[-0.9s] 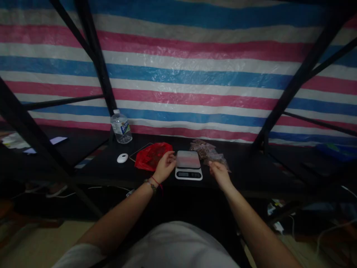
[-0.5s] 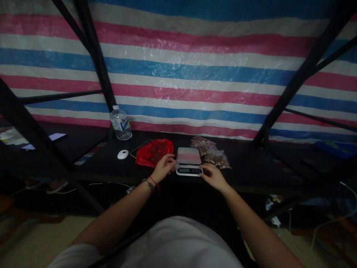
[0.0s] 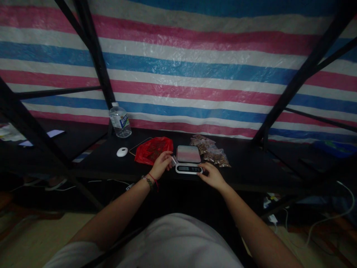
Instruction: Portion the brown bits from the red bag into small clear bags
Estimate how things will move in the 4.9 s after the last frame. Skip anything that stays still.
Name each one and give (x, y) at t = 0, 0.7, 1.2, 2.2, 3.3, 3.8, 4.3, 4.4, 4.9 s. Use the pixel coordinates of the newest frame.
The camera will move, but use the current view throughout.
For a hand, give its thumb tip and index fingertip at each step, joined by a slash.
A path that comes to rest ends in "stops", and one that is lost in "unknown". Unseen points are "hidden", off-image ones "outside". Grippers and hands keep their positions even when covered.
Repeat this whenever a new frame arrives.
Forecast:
small empty clear bag: (174, 160) (174, 160) (174, 160) (174, 160) (174, 160) (174, 159) (176, 162) (176, 162) (194, 168)
left hand: (172, 158)/(172, 154) (172, 157)/(172, 154) (173, 157)/(172, 154) (173, 157)/(172, 154) (173, 157)/(172, 154) (173, 157)/(172, 154) (175, 160)/(174, 156) (175, 160)/(174, 155) (195, 174)/(194, 157)
right hand: (199, 174)/(198, 168) (199, 174)/(198, 168) (199, 172)/(199, 170) (201, 171)/(199, 170) (199, 169)/(200, 166) (202, 167)/(201, 165) (203, 168)/(201, 166) (203, 168)/(201, 166) (193, 174)/(192, 162)

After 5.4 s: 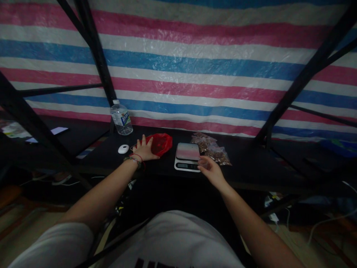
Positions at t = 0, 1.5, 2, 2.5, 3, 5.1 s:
red plastic bag of brown bits: (160, 144) (190, 146) (189, 147) stops
small empty clear bag: (201, 161) (205, 161) (202, 164) (201, 164) (204, 163) (214, 150)
left hand: (160, 159)/(153, 138) (176, 150)/(177, 144) (169, 154)/(169, 149) (168, 155)/(169, 151) (169, 156)/(168, 145) (170, 153)/(169, 153)
right hand: (199, 167)/(200, 158) (204, 166)/(205, 160) (201, 170)/(201, 163) (201, 169)/(201, 163) (203, 167)/(203, 162) (214, 148)/(215, 146)

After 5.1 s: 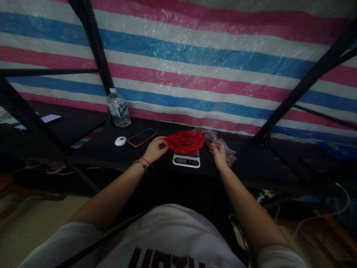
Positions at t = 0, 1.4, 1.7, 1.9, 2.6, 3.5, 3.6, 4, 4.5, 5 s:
red plastic bag of brown bits: (185, 141) (188, 142) (161, 139) (154, 141) (153, 140) (153, 140) (153, 140) (153, 140) (155, 142) (158, 141)
small empty clear bag: (213, 147) (213, 156) (212, 153) (210, 152) (193, 140) (186, 144) stops
small zip bag of brown bits: hidden hidden hidden (223, 148) (223, 148) (223, 148) (223, 148) (223, 141) (188, 143) (180, 157)
left hand: (168, 147)/(167, 148) (174, 139)/(172, 137) (148, 137)/(146, 135) (142, 144)/(138, 144) (174, 159)/(178, 158) (173, 158)/(175, 158) (173, 159)/(175, 159) (170, 155)/(172, 153) (165, 155)/(163, 158) (179, 154)/(177, 157)
right hand: (213, 144)/(214, 142) (211, 153)/(212, 150) (207, 155)/(209, 150) (206, 155)/(208, 148) (192, 143)/(195, 136) (228, 144)/(237, 143) (229, 150)/(234, 153) (227, 136)/(226, 137) (192, 137)/(192, 138) (182, 158)/(182, 152)

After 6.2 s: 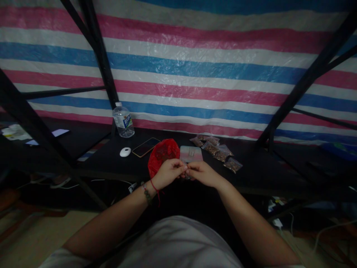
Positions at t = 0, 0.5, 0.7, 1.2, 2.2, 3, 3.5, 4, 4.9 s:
red plastic bag of brown bits: (163, 153) (163, 153) (163, 153) (163, 153) (160, 160) (158, 160) (157, 155) stops
small zip bag of brown bits: (186, 173) (187, 169) (185, 166) (172, 157) (168, 152) (167, 148) (175, 153) (182, 163) (187, 174)
left hand: (189, 168)/(185, 172) (181, 171)/(181, 175) (178, 167)/(178, 171) (166, 154)/(165, 157) (172, 160)/(166, 142) (171, 160)/(161, 139) (170, 150)/(168, 145) (185, 171)/(187, 157) (185, 169)/(184, 170)
right hand: (185, 172)/(185, 177) (191, 166)/(195, 173) (186, 167)/(185, 166) (181, 165)/(180, 155) (172, 149)/(167, 146) (175, 142)/(171, 133) (187, 150)/(188, 141) (186, 167)/(184, 169) (188, 167)/(187, 167)

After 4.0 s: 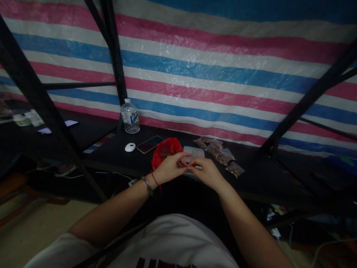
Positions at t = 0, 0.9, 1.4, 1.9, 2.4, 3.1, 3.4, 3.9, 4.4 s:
small zip bag of brown bits: (187, 162) (192, 173) (196, 168) (209, 162) (215, 166) stops
small zip bag of brown bits: (235, 170) (235, 170) (235, 170) (235, 170) (233, 164) (191, 164) (191, 166) (190, 172) (190, 175)
left hand: (188, 170)/(191, 157) (188, 168)/(187, 169) (187, 164)/(186, 167) (182, 159)/(182, 161) (173, 150)/(171, 154) (189, 164)/(188, 169) (188, 165)/(183, 169) (193, 172)/(189, 174) (190, 173)/(188, 177)
right hand: (189, 167)/(187, 168) (192, 167)/(190, 167) (197, 162)/(197, 163) (213, 151)/(211, 152) (230, 162)/(239, 160) (198, 171)/(188, 154) (198, 172)/(187, 157) (187, 175)/(191, 179) (190, 173)/(192, 181)

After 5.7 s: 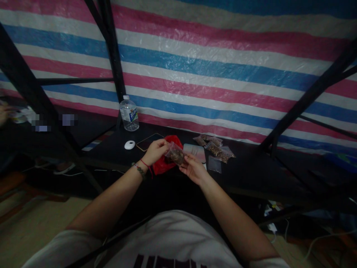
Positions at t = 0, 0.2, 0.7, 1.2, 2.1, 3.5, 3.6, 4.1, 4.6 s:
red plastic bag of brown bits: (166, 156) (166, 156) (164, 156) (164, 156) (170, 149) stops
small zip bag of brown bits: (175, 154) (174, 150) (171, 149) (170, 147) (177, 143) (190, 168) (190, 168) (191, 168) (192, 163)
left hand: (170, 146)/(166, 150) (166, 144)/(166, 140) (173, 159)/(171, 140) (175, 157)/(171, 141) (173, 149)/(172, 140) (190, 164)/(189, 161) (191, 164)/(190, 160) (189, 163)/(188, 160) (187, 160)/(185, 156)
right hand: (184, 157)/(184, 155) (184, 150)/(183, 149) (174, 143)/(171, 141) (174, 141)/(171, 141) (186, 141)/(187, 134) (190, 164)/(190, 165) (189, 164)/(189, 166) (191, 163)/(190, 164) (196, 160)/(196, 161)

